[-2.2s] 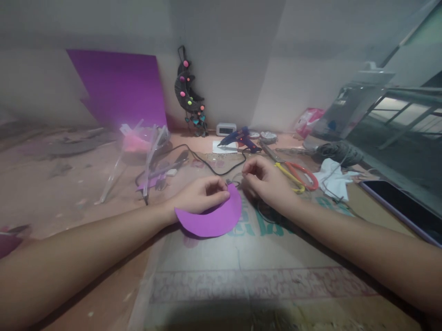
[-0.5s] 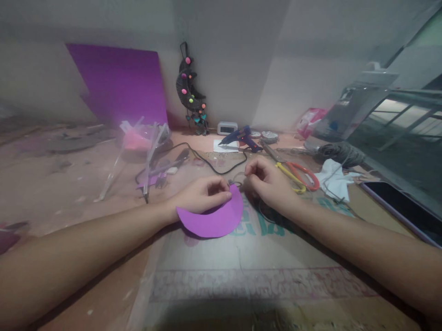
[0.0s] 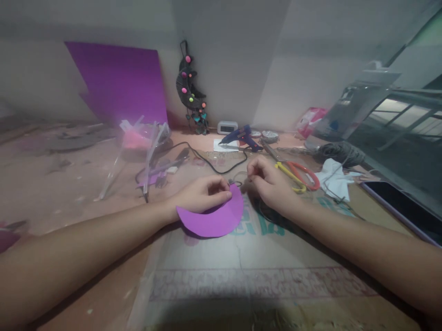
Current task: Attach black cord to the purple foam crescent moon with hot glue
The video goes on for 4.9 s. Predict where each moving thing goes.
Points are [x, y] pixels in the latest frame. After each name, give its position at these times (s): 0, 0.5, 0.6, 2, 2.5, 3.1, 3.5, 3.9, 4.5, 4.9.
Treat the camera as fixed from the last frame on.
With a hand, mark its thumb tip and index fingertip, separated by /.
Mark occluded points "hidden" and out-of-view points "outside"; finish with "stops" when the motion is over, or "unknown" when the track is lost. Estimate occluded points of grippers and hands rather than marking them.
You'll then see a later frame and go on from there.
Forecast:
thin dark cord: [246, 177] [242, 176] [241, 177] [235, 182] [234, 187] [236, 183] [242, 175] stops
right hand: [255, 177]/[251, 176] [246, 175]/[241, 171] [244, 174]/[240, 172] [235, 182]/[233, 185] [233, 187]/[233, 189] [237, 178]/[232, 184] [246, 171]/[244, 165] [249, 174]/[246, 170] [254, 175]/[251, 173] [248, 175]/[242, 174]

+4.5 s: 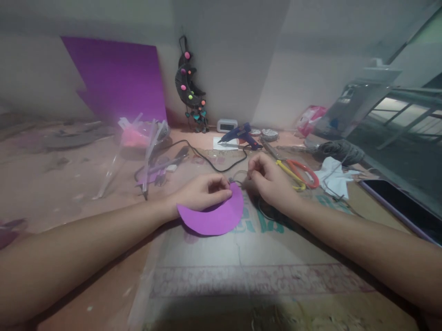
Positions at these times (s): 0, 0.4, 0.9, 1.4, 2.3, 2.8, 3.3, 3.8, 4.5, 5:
right hand: [254, 173]/[250, 171] [248, 173]/[242, 172] [252, 177]/[246, 176] [249, 173]/[244, 171] [254, 179]/[250, 179] [247, 175]/[243, 174] [245, 173]/[241, 166] [248, 175]/[243, 170] [254, 178]/[247, 175] [243, 174]/[239, 168]

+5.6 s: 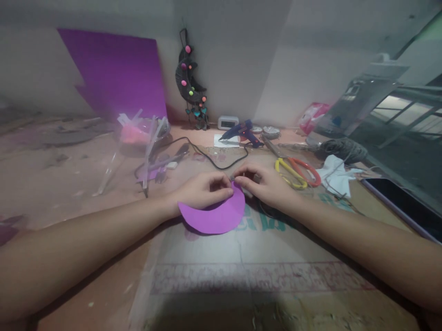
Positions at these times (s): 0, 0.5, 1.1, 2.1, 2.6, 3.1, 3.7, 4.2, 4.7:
thin dark cord: [235, 177] [236, 176] [235, 180] [240, 173] [242, 174] [243, 179] [243, 176] [248, 171] [249, 170]
right hand: [236, 178]/[234, 179] [238, 175]/[236, 183] [235, 180]/[235, 185] [246, 171]/[242, 169] [250, 174]/[246, 172] [252, 176]/[251, 186] [251, 172]/[250, 161] [259, 170]/[265, 154] [276, 172]/[271, 182]

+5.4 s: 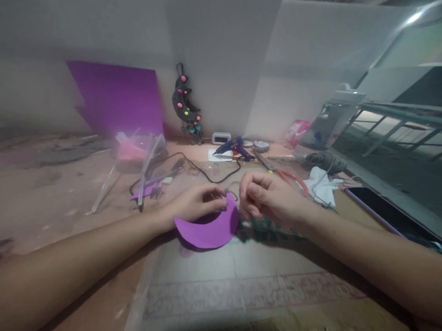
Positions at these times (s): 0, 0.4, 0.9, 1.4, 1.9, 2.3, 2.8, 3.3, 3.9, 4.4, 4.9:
purple foam crescent moon: [213, 234] [217, 247] [217, 247] [217, 247] [226, 238] [223, 230] [225, 227] [216, 224] [228, 208] [233, 188] [233, 184]
thin dark cord: [238, 190] [233, 195] [230, 199] [228, 200] [230, 200] [228, 199] [235, 187] [236, 187] [239, 206] [238, 207] [219, 207]
left hand: [228, 204]/[228, 202] [229, 196]/[233, 194] [225, 201]/[225, 206] [219, 205]/[204, 212] [220, 258]/[208, 239] [221, 251]/[221, 195] [223, 243]/[232, 190] [219, 197]/[227, 174] [217, 202]/[240, 174] [235, 207]/[236, 191] [213, 178]/[215, 182]
right hand: [246, 185]/[246, 199] [231, 192]/[242, 211] [225, 202]/[242, 215] [236, 191]/[232, 189] [224, 220]/[226, 203] [229, 215]/[229, 196] [231, 237]/[243, 229] [229, 218]/[246, 213] [227, 222]/[228, 207] [237, 198]/[241, 201] [227, 214]/[226, 202]

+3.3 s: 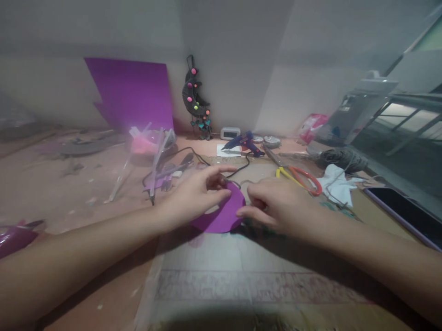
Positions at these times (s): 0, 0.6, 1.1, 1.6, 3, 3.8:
purple foam crescent moon: [225, 217] [238, 202] [243, 183] [243, 178] [241, 187] [234, 188]
thin dark cord: [245, 182] [248, 201] [247, 203] [228, 202] [262, 215] [262, 215]
blue hot glue gun: [242, 143] [242, 143] [242, 143] [242, 143] [254, 128] [267, 186]
left hand: [228, 192]/[237, 169] [227, 196]/[252, 168] [244, 202]/[245, 186] [222, 172]/[224, 177] [225, 177]/[218, 192] [219, 179]/[217, 194]
right hand: [237, 213]/[255, 209] [236, 216]/[237, 202] [246, 193]/[250, 197] [236, 209]/[235, 197] [252, 139]/[254, 143] [254, 192]/[253, 189]

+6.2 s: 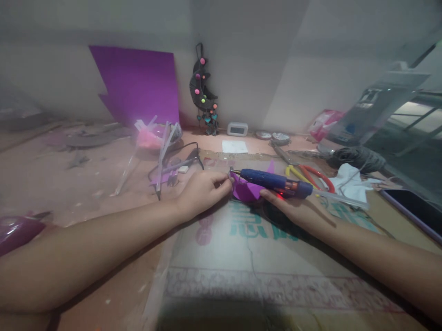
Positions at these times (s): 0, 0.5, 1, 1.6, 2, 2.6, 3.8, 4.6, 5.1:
purple foam crescent moon: [249, 191] [249, 190] [250, 190] [254, 188] [257, 198] [257, 199] [248, 139] [276, 206] [258, 206]
thin dark cord: [274, 215] [274, 215] [274, 215] [274, 215] [274, 215] [274, 215] [264, 186] [255, 144] [240, 172]
blue hot glue gun: hidden hidden [275, 182] [325, 135] [289, 136] [251, 137] [258, 134] stops
left hand: [229, 182]/[220, 196] [229, 181]/[220, 195] [228, 180]/[220, 194] [227, 170]/[221, 185] [232, 179]/[224, 193] [233, 180]/[224, 193] [213, 139]/[209, 151] [238, 164]/[226, 178] [235, 176]/[228, 188]

